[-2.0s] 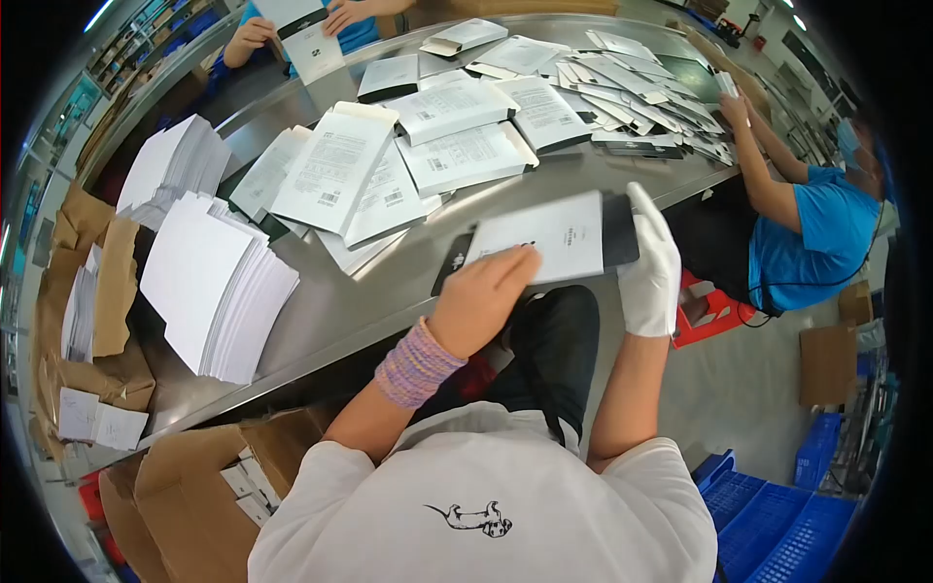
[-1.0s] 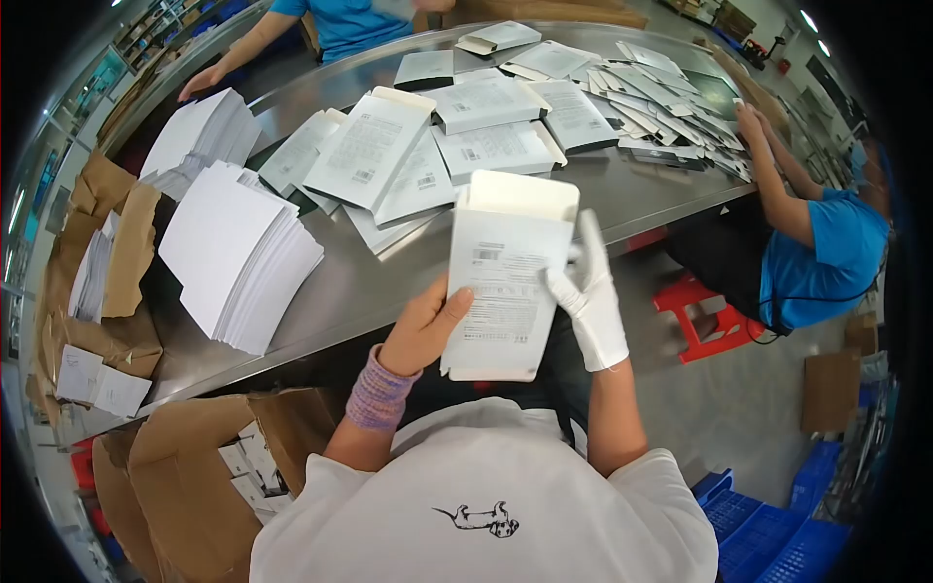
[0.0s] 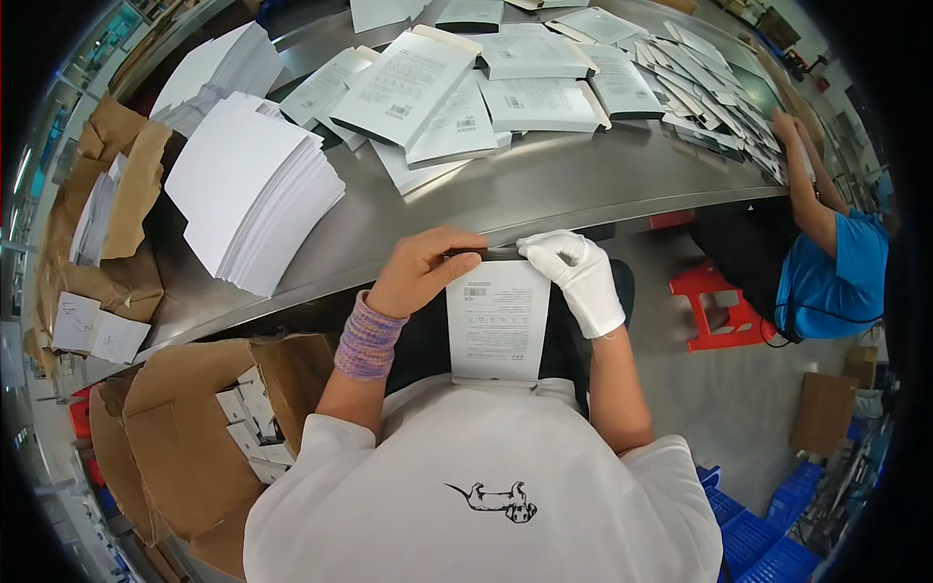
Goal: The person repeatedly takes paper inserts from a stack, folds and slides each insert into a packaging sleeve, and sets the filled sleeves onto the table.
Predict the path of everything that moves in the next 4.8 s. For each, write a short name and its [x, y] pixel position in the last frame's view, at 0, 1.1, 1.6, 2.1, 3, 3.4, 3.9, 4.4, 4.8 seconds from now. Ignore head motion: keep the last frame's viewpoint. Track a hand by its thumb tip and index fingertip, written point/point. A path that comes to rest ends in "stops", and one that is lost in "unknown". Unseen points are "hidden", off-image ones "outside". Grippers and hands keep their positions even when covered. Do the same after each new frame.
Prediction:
printed silver packaging sleeve: [497, 318] [618, 108] [644, 84] stops
white paper insert: hidden [235, 161] [221, 164] [389, 123] [552, 136] [596, 139] [564, 162] [582, 173] [592, 211]
left hand: [474, 257]/[481, 241] [419, 221]/[425, 204] [245, 223]/[214, 207] [340, 236]/[344, 210] [455, 190]/[483, 174] [516, 153]/[540, 158] [518, 113]/[529, 117] [559, 163]/[564, 141] [532, 168]/[544, 174]
right hand: [530, 255]/[528, 249] [675, 139]/[671, 135] [665, 147]/[669, 137] [576, 161]/[499, 145] [597, 225]/[611, 194] [549, 244]/[532, 210] [494, 183]/[493, 162] [606, 162]/[643, 148] [641, 176]/[610, 155]

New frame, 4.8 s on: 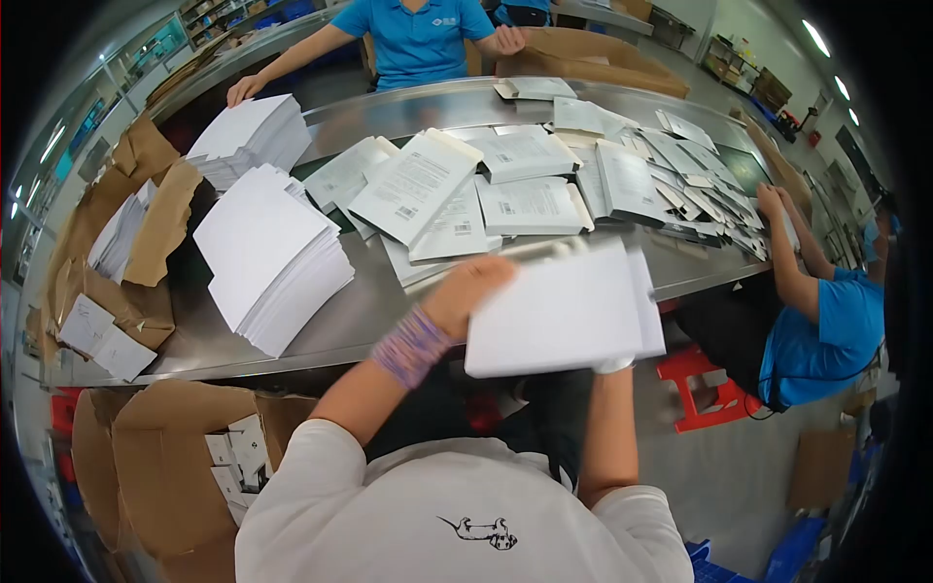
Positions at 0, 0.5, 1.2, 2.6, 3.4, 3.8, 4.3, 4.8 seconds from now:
white paper insert: [561, 310] [569, 316] [689, 279] [505, 254] hidden hidden hidden hidden
printed silver packaging sleeve: [415, 185] [431, 181] [515, 254] [526, 282] hidden hidden hidden hidden
white paper insert: [259, 240] [259, 240] [259, 240] [259, 240] [244, 235] [244, 234] [250, 233] [244, 227]
left hand: [510, 274]/[521, 278] [433, 190]/[397, 133] [481, 268]/[483, 237] [484, 302]/[481, 278] [245, 301]/[233, 286] [257, 300]/[234, 286] [257, 298]/[235, 295] [248, 294]/[232, 295]
right hand: [608, 277]/[583, 259] [572, 330]/[574, 326] [687, 295]/[678, 263] [545, 272]/[526, 266] [293, 230]/[321, 224] [269, 233]/[290, 216] [294, 223]/[310, 214] [290, 218]/[307, 221]

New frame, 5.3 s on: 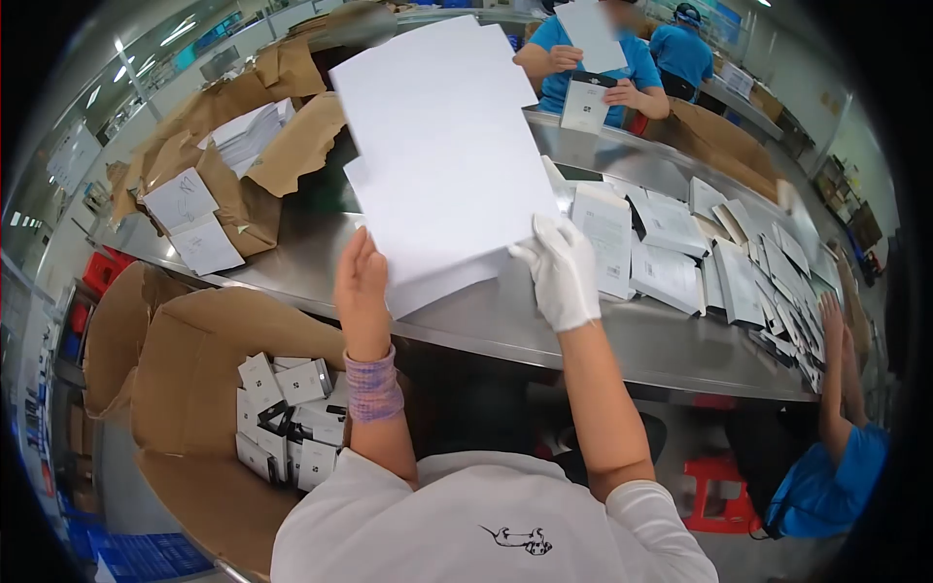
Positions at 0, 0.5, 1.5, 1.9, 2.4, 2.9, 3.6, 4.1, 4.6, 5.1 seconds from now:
white paper insert: [442, 150] [667, 257] [666, 343] [670, 342] [678, 342] [693, 344] [736, 295] [710, 263] [669, 293] hidden
printed silver packaging sleeve: [604, 240] [604, 240] [604, 240] [604, 240] [604, 240] [604, 232] [635, 325] [634, 333] [633, 329] [213, 354]
left hand: [383, 255]/[372, 232] [582, 277]/[598, 274] [644, 323]/[652, 303] [644, 311]/[649, 299] [624, 330]/[629, 324] [593, 216]/[584, 212] [608, 330]/[613, 309] [606, 333]/[613, 310] [604, 341]/[610, 315] [424, 320]/[419, 267]
right hand: [540, 220]/[526, 216] [659, 352]/[671, 339] [642, 326]/[664, 310] [715, 336]/[712, 324] [680, 348]/[676, 326] [693, 361]/[690, 350] [738, 317]/[752, 293] [715, 283]/[745, 245] [675, 312]/[669, 307] [595, 259]/[592, 241]

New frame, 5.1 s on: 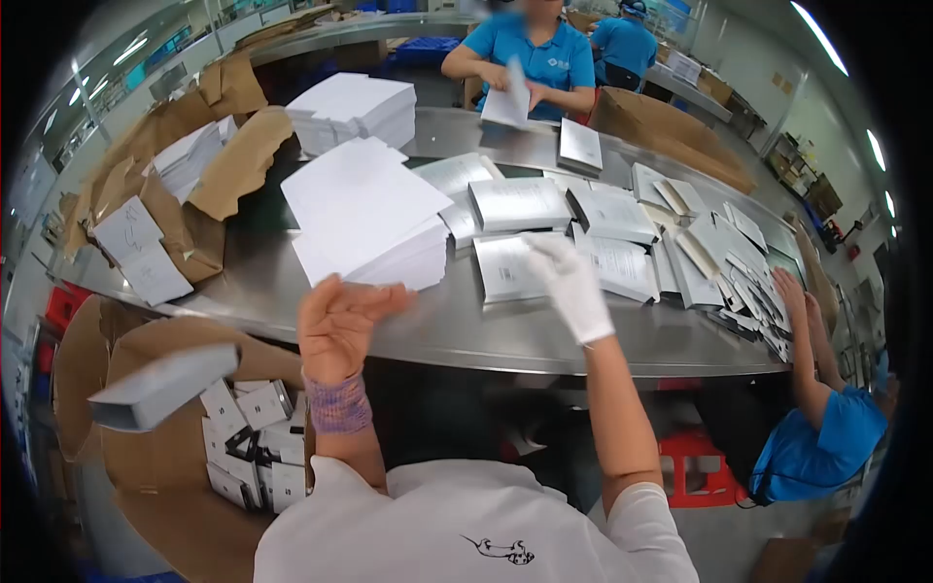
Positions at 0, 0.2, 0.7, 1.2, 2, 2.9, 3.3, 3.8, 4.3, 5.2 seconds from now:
printed silver packaging sleeve: [165, 388] [197, 418] hidden hidden hidden hidden hidden hidden hidden hidden
white paper insert: [362, 204] [362, 197] [366, 143] [575, 237] [600, 305] [599, 328] [616, 352] [648, 368] [646, 356] [757, 322]
printed silver packaging sleeve: [520, 204] [520, 204] [520, 204] [520, 204] [520, 204] [520, 204] [520, 204] [520, 204] [538, 194] [605, 293]
left hand: [355, 338]/[343, 285] [365, 243]/[354, 226] [320, 239]/[297, 216] [522, 268]/[545, 259] [582, 263]/[585, 261] [593, 316]/[597, 299] [581, 313]/[582, 314] [552, 241]/[542, 205] [507, 214]/[511, 188] [579, 310]/[581, 278]
right hand: [534, 257]/[530, 239] [453, 209]/[460, 198] [463, 192]/[451, 189] [611, 332]/[611, 325] [562, 335]/[559, 324] [623, 328]/[659, 309] [659, 340]/[649, 319] [652, 383]/[650, 369] [651, 377]/[645, 360] [742, 333]/[746, 319]

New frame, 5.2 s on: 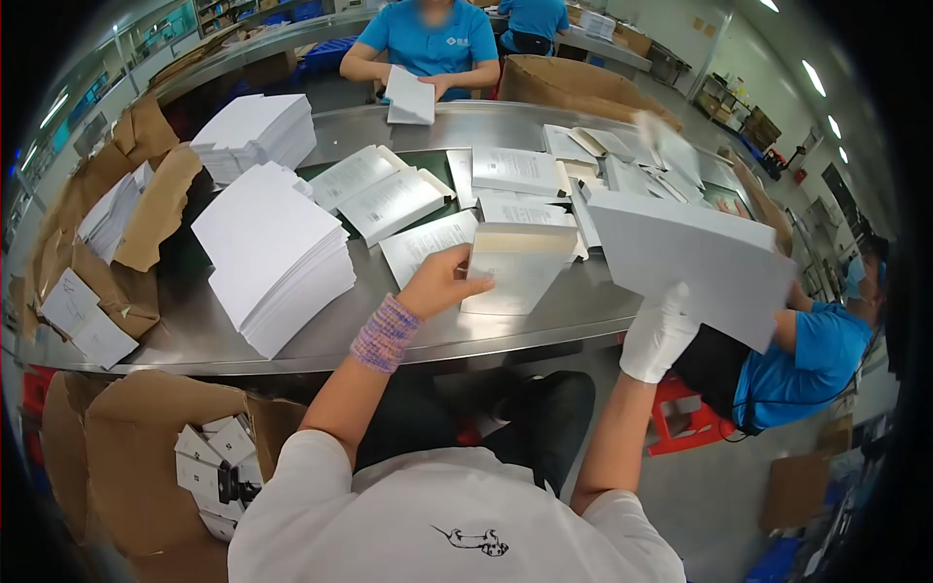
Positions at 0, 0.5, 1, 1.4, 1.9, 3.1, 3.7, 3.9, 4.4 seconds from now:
white paper insert: [688, 262] [602, 215] [566, 222] [551, 223] [416, 234] hidden hidden hidden hidden
printed silver packaging sleeve: [518, 262] [517, 294] [514, 307] [519, 298] [424, 275] hidden hidden hidden hidden
white paper insert: [262, 238] [262, 238] [262, 238] [262, 238] [262, 238] [257, 190] [521, 251] [554, 271] [516, 277]
left hand: [491, 286]/[489, 252] [491, 308]/[495, 280] [486, 304]/[486, 284] [481, 307]/[481, 283] [423, 321]/[421, 292] [228, 288]/[193, 272] [458, 289]/[472, 280] [496, 290]/[509, 292] [478, 228]/[487, 227]
right hand: [673, 277]/[677, 261] [594, 246]/[604, 224] [558, 267]/[573, 247] [570, 202]/[565, 159] [539, 274]/[546, 264] [339, 218]/[333, 211] [569, 336]/[601, 305] [524, 359]/[511, 318] [477, 317]/[474, 312]

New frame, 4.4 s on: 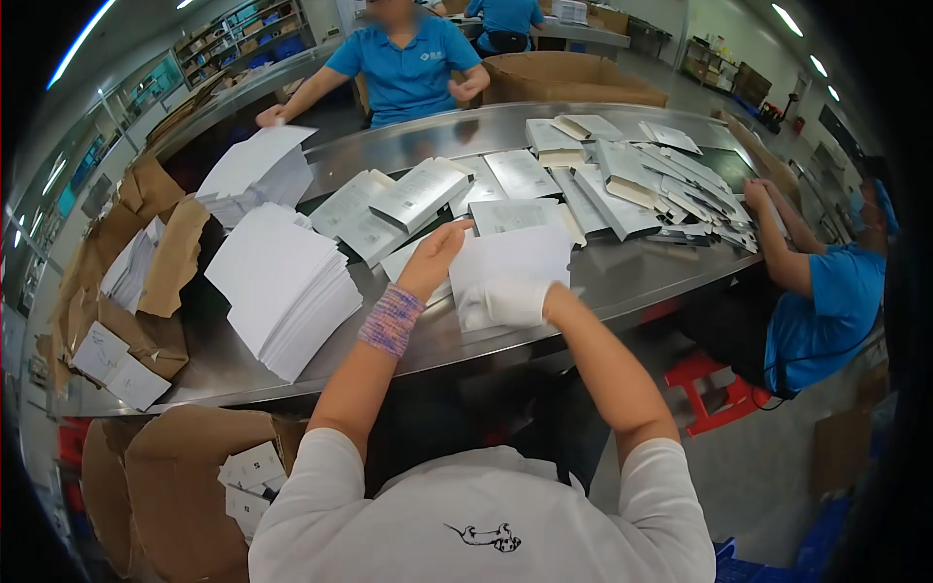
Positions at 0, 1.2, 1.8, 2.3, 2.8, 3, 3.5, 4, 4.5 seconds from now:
white paper insert: [510, 274] [543, 275] [538, 261] [571, 196] [513, 212] [498, 219] [436, 245] hidden hidden
printed silver packaging sleeve: [415, 265] [415, 265] [460, 295] [464, 297] [442, 301] [437, 308] [444, 311] [312, 302] hidden
left hand: [463, 233]/[474, 231] [496, 288]/[493, 265] [478, 274]/[452, 248] [451, 301]/[445, 278] [443, 315]/[436, 295] [441, 313]/[437, 294] [444, 323]/[442, 302] [367, 346]/[357, 303] [277, 318]/[262, 308]
right hand: [475, 319]/[473, 314] [549, 296]/[537, 279] [544, 280]/[536, 277] [560, 236]/[555, 213] [498, 254]/[520, 221] [486, 262]/[509, 228] [457, 214]/[432, 195] [473, 251]/[468, 234] [314, 249]/[323, 239]

